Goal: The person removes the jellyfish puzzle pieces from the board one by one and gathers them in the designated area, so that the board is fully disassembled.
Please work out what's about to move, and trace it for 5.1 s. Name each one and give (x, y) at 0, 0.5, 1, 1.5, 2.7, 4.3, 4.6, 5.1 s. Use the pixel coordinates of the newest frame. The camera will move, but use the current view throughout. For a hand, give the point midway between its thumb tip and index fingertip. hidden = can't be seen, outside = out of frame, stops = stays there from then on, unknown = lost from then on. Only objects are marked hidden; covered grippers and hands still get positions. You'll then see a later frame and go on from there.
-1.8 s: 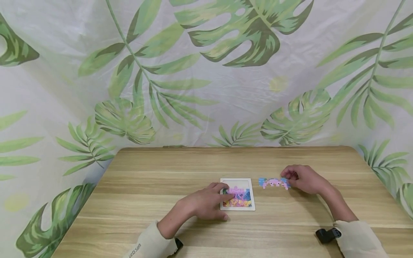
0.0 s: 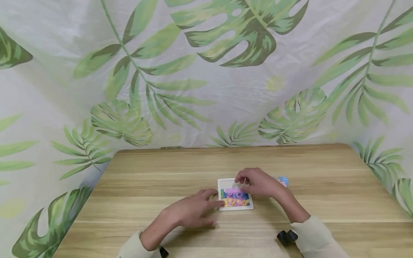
green and pink puzzle piece: (225, 193) (225, 193) (223, 194) (224, 193) (233, 190) (265, 191) stops
right hand: (230, 185) (219, 188) (218, 191) (218, 190) (227, 186) (257, 188) stops

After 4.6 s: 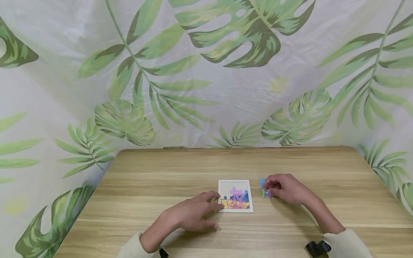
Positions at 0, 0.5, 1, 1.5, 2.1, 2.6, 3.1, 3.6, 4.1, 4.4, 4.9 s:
right hand: (258, 189) (258, 191) (258, 190) (258, 190) (243, 189) (236, 189) (231, 190) (230, 192) stops

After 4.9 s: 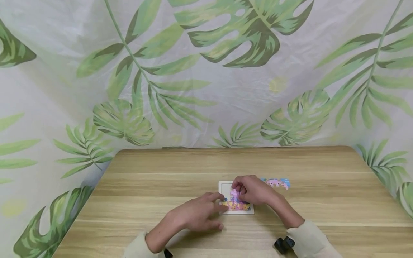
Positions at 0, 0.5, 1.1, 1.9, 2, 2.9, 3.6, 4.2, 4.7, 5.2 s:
pink and purple puzzle piece: (235, 196) (236, 195) (238, 192) (263, 191) (265, 190) (280, 194) (277, 193) stops
right hand: (228, 193) (228, 192) (231, 187) (255, 186) (257, 186) (271, 189) (269, 190) stops

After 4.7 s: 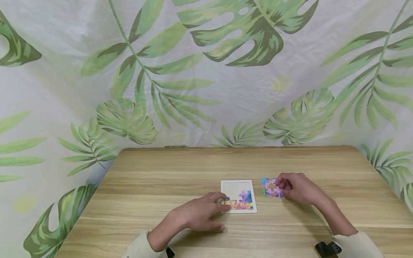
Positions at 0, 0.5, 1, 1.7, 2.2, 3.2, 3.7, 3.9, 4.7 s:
right hand: (271, 189) (270, 189) (269, 189) (252, 191) (244, 193) (239, 194) stops

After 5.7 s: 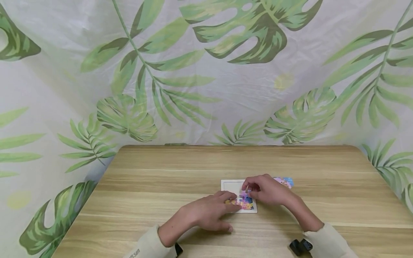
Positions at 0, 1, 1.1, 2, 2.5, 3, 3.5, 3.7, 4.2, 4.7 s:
dark blue and pink puzzle piece: (246, 195) (253, 193) (260, 192) (292, 194) (293, 194) (291, 194) stops
left hand: (230, 217) (231, 218) (231, 218) (221, 212) (217, 215) stops
right hand: (238, 192) (247, 189) (253, 188) (282, 192) stops

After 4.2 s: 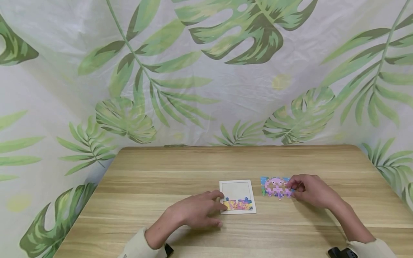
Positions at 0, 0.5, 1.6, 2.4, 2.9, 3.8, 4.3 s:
right hand: (281, 191) (280, 191) (246, 193) (231, 198) (233, 201) (233, 200) (226, 200)

